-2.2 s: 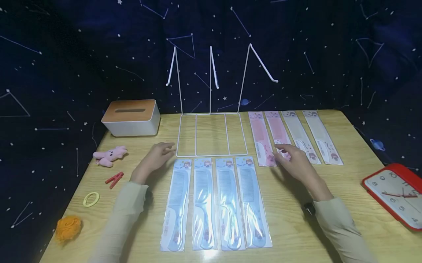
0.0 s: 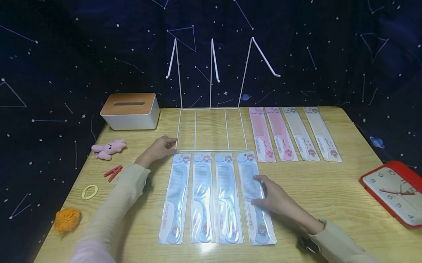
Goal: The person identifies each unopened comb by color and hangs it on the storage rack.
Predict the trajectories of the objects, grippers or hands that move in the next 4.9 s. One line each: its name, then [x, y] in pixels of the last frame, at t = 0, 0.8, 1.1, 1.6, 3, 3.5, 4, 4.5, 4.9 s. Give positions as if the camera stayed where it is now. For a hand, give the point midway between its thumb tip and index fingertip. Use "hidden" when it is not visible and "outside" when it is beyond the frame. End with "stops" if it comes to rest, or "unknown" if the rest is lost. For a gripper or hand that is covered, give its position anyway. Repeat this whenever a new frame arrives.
blue comb in packaging: [255, 196] [215, 141] [195, 125] [189, 113] [180, 81] stops
blue comb in packaging: [228, 197] [228, 197] [228, 197] [228, 197] [228, 197] [228, 197] [231, 194] [241, 193] [244, 181]
right hand: [258, 188] [225, 143] [206, 128] [199, 115] [215, 135] [228, 177] [228, 188] [241, 187] [245, 174]

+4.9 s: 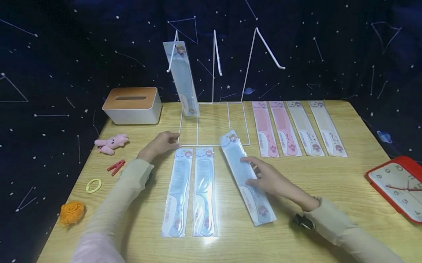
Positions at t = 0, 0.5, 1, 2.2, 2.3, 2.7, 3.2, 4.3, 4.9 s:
blue comb in packaging: [247, 177] [219, 123] [198, 113] [177, 81] stops
blue comb in packaging: [205, 191] [205, 191] [205, 191] [205, 191] [205, 191] [205, 191] [205, 191] [223, 191] [228, 186]
right hand: [247, 170] [229, 128] [207, 116] [194, 103] [195, 105] [202, 126] [210, 169] [218, 186] [227, 178]

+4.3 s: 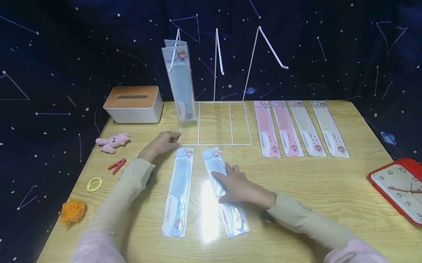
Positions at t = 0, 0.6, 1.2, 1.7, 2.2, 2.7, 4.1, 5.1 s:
blue comb in packaging: [224, 191] [228, 186] [204, 131] [190, 118] [183, 100] [180, 90] [177, 87] [177, 87]
blue comb in packaging: [179, 191] [179, 191] [179, 191] [179, 191] [179, 191] [179, 191] [179, 192] [202, 191]
right hand: [219, 186] [228, 178] [213, 136] [199, 120] [193, 107] [192, 107] [182, 184] [204, 186]

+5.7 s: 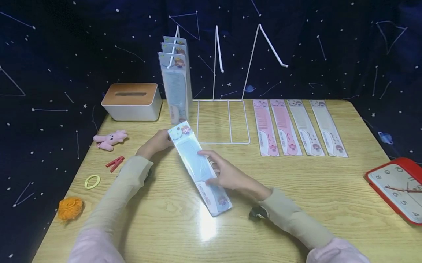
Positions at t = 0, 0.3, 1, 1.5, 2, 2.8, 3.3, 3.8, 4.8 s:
blue comb in packaging: [200, 168] [195, 128] [184, 109] [181, 90] [180, 87] stops
right hand: [207, 167] [208, 135] [196, 115] [192, 101] [193, 107] [249, 120] [307, 117] [334, 123] [337, 132]

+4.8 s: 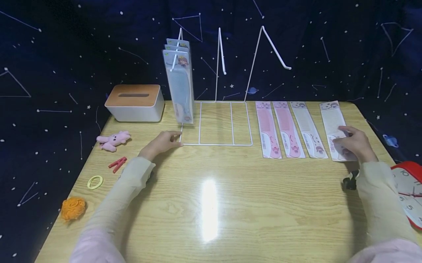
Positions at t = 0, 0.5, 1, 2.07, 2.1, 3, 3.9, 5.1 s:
white comb in packaging: [337, 131] [327, 121] [291, 129] [246, 115] [246, 115] [226, 85] [218, 77] [218, 77]
right hand: [341, 134] [334, 126] [301, 141] [261, 135] [260, 134] [235, 102] [257, 110] [313, 130]

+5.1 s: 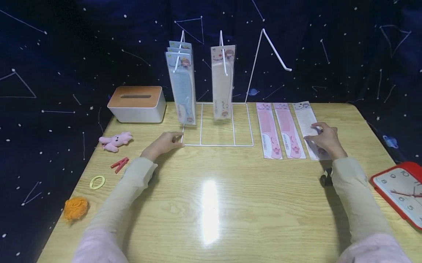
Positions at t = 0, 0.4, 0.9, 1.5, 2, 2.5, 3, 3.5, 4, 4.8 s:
white comb in packaging: [311, 130] [317, 130] [299, 123] [261, 125] [241, 119] [228, 100] [224, 88] stops
right hand: [313, 131] [320, 130] [305, 128] [272, 139] [254, 134] [237, 114] [230, 105] [237, 106] [273, 114] [290, 131]

